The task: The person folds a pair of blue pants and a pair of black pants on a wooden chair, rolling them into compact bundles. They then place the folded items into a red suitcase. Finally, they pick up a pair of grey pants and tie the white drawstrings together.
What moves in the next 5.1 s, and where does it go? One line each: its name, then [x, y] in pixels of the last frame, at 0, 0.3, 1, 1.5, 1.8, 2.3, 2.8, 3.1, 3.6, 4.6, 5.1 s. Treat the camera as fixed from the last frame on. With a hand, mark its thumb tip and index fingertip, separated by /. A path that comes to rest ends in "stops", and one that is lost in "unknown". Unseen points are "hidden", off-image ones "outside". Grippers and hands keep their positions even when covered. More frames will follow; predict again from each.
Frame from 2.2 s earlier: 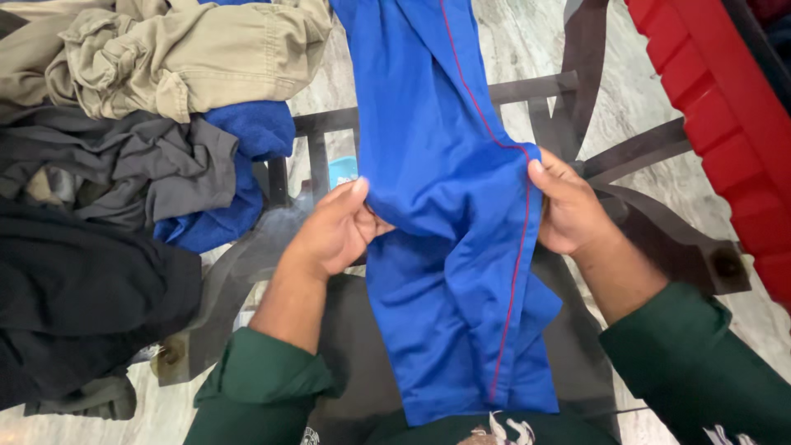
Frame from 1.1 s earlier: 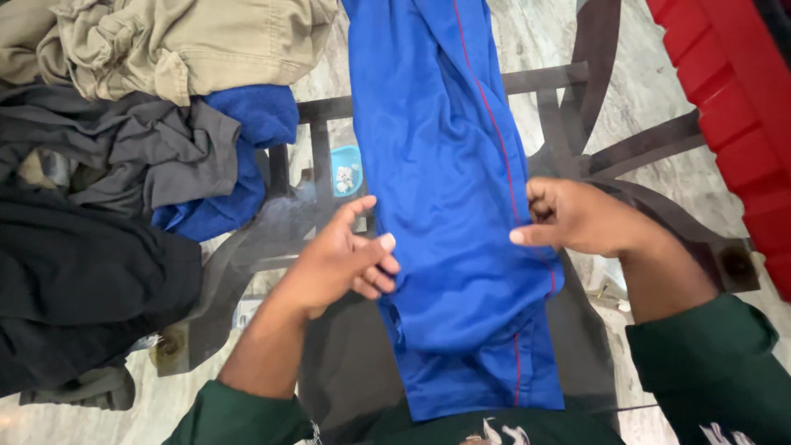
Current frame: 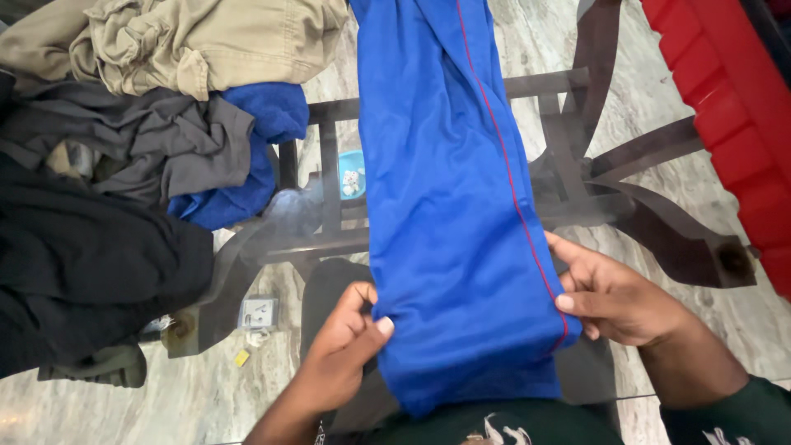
blue track pants with red stripe: [445, 173] [446, 173] [457, 153] [460, 80] [459, 42] [460, 65] [462, 88] [460, 91] [467, 88] [462, 92] [452, 90]
left hand: [387, 321]/[388, 304] [406, 351]/[392, 308] [465, 245]/[453, 182] [458, 143]/[442, 88] [458, 90]/[444, 35] [458, 131]/[450, 76] [436, 145]/[405, 102] [413, 142]/[366, 97] [410, 138]/[411, 129] [421, 194]/[403, 185] [396, 178]/[411, 185]
right hand: [557, 301]/[526, 234] [566, 339]/[539, 251] [465, 232]/[469, 173] [456, 129]/[465, 76] [458, 75]/[468, 22] [462, 116]/[470, 62] [497, 123]/[513, 84] [521, 108]/[551, 87] [553, 78]/[550, 83] [522, 163]/[511, 159] [547, 206]/[527, 211]

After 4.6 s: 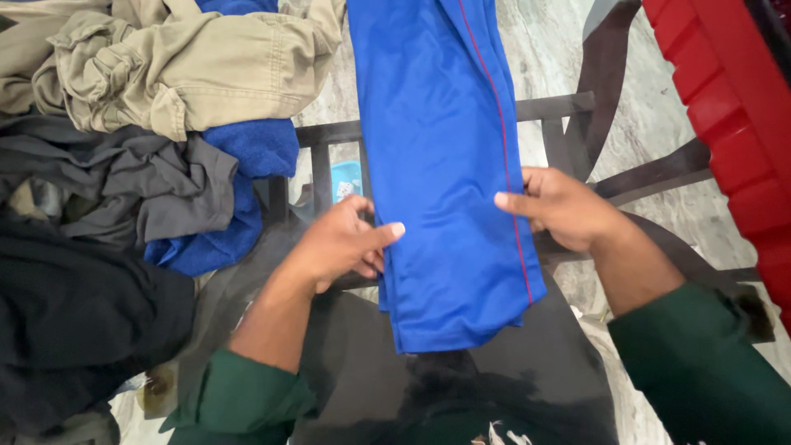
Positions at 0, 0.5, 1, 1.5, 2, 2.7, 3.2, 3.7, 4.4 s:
left hand: [397, 229]/[380, 218] [372, 213]/[388, 218] [389, 268]/[385, 230] [376, 242]/[378, 168] [391, 291]/[429, 279] [387, 221]/[364, 166] [402, 262]/[404, 199] [399, 242]/[404, 220] [397, 217]/[376, 168]
right hand: [497, 200]/[488, 195] [520, 245]/[502, 248] [531, 316]/[518, 301] [508, 225]/[503, 151] [516, 264]/[455, 251] [492, 203]/[506, 168] [481, 251]/[467, 184] [503, 217]/[492, 201] [500, 184]/[505, 174]

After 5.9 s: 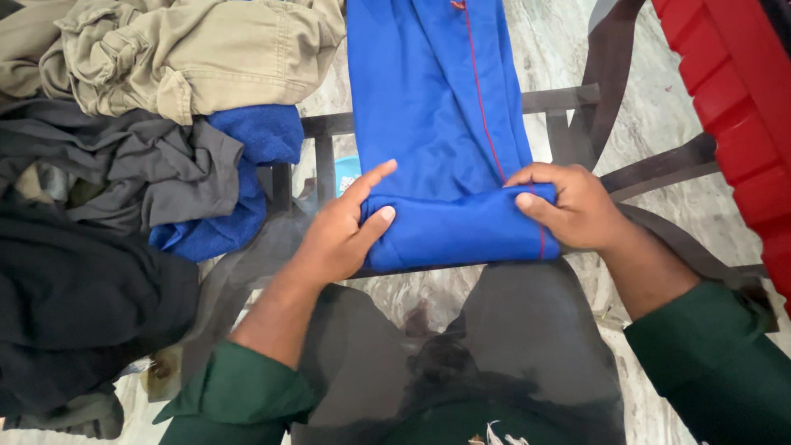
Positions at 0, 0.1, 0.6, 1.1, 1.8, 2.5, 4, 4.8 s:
left hand: [397, 208]/[394, 162] [384, 217]/[374, 176] [429, 215]/[416, 174] [501, 249]/[486, 190] [502, 250]/[489, 190] [454, 252]/[446, 224] [424, 298]/[442, 226] [398, 232]/[411, 186]
right hand: [515, 200]/[511, 190] [509, 198]/[513, 178] [521, 137]/[530, 134] [516, 125]/[531, 128] [501, 146]/[527, 141] [527, 241]/[518, 199] [515, 233]/[521, 171] [510, 225]/[506, 168]

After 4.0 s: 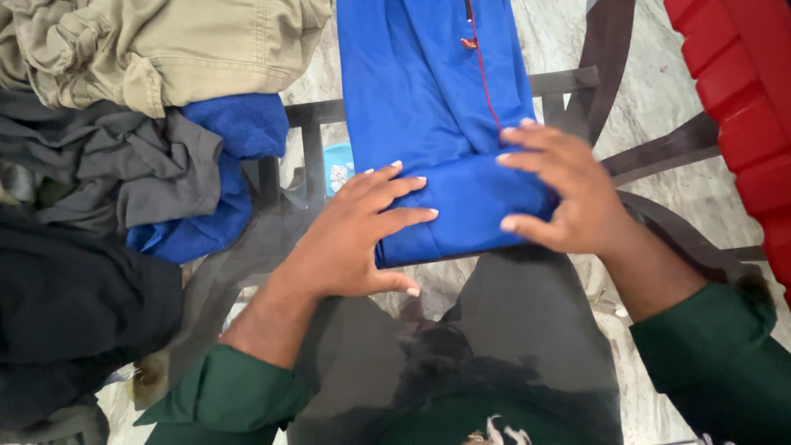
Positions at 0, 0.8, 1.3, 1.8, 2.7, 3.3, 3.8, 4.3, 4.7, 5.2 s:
blue track pants with red stripe: [442, 136] [440, 132] [436, 144] [441, 137] [436, 126] [447, 146] [441, 142] [434, 140] [443, 161] [441, 154]
left hand: [413, 293]/[430, 219] [387, 227]/[398, 180] [375, 194]/[357, 146] [388, 198]/[335, 117] [383, 205]/[370, 149] [364, 167]/[326, 119] [387, 262]/[397, 169] [365, 199]/[346, 125] [342, 178]/[334, 117] [370, 188]/[370, 160]
right hand: [504, 224]/[508, 161] [500, 216]/[494, 159] [510, 190]/[505, 151] [526, 149]/[569, 90] [515, 190]/[521, 121] [549, 137]/[610, 87] [518, 178]/[518, 130] [520, 201]/[506, 131] [539, 166]/[545, 109] [521, 172]/[532, 148]

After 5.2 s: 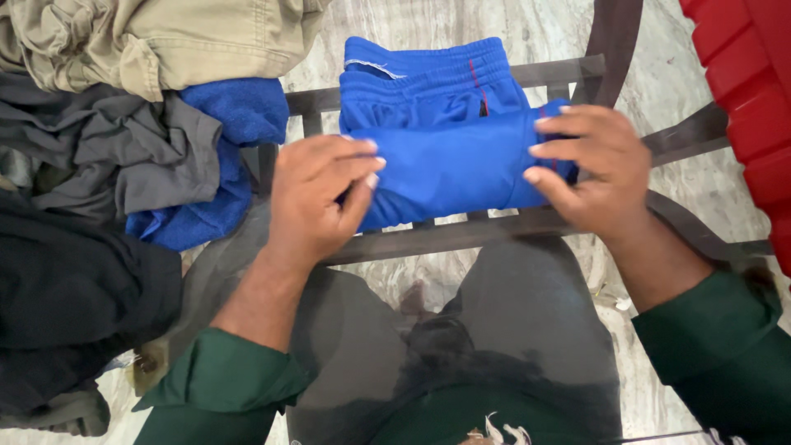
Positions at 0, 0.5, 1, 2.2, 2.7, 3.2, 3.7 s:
blue track pants with red stripe: [447, 151] [444, 136] [446, 167] [442, 161] [440, 113] [465, 93] [435, 93]
left hand: [374, 183]/[375, 154] [368, 211]/[371, 134] [359, 158]/[331, 120] [406, 228]/[403, 116] [361, 142]/[333, 106] [403, 160]/[395, 104] [400, 147]/[373, 108]
right hand: [525, 172]/[539, 147] [522, 186]/[529, 106] [536, 143]/[554, 103] [469, 152]/[479, 105] [490, 130]/[524, 93] [480, 141]/[498, 108] [450, 194]/[438, 134]

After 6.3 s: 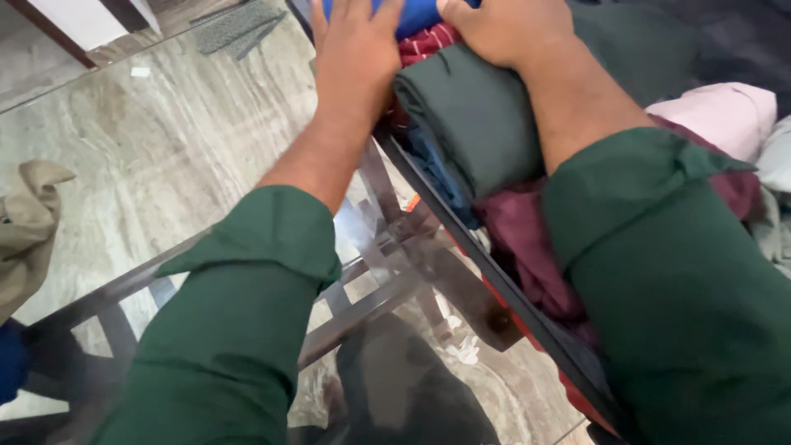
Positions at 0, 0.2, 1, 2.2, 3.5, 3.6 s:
blue track pants with red stripe: [418, 10] [419, 15] [436, 22] hidden hidden hidden
black pants: outside outside outside outside [194, 307] [189, 329]
left hand: [389, 28]/outside [405, 49]/outside [249, 315]/[236, 270] outside [206, 332]/[132, 260] [205, 355]/[171, 291]

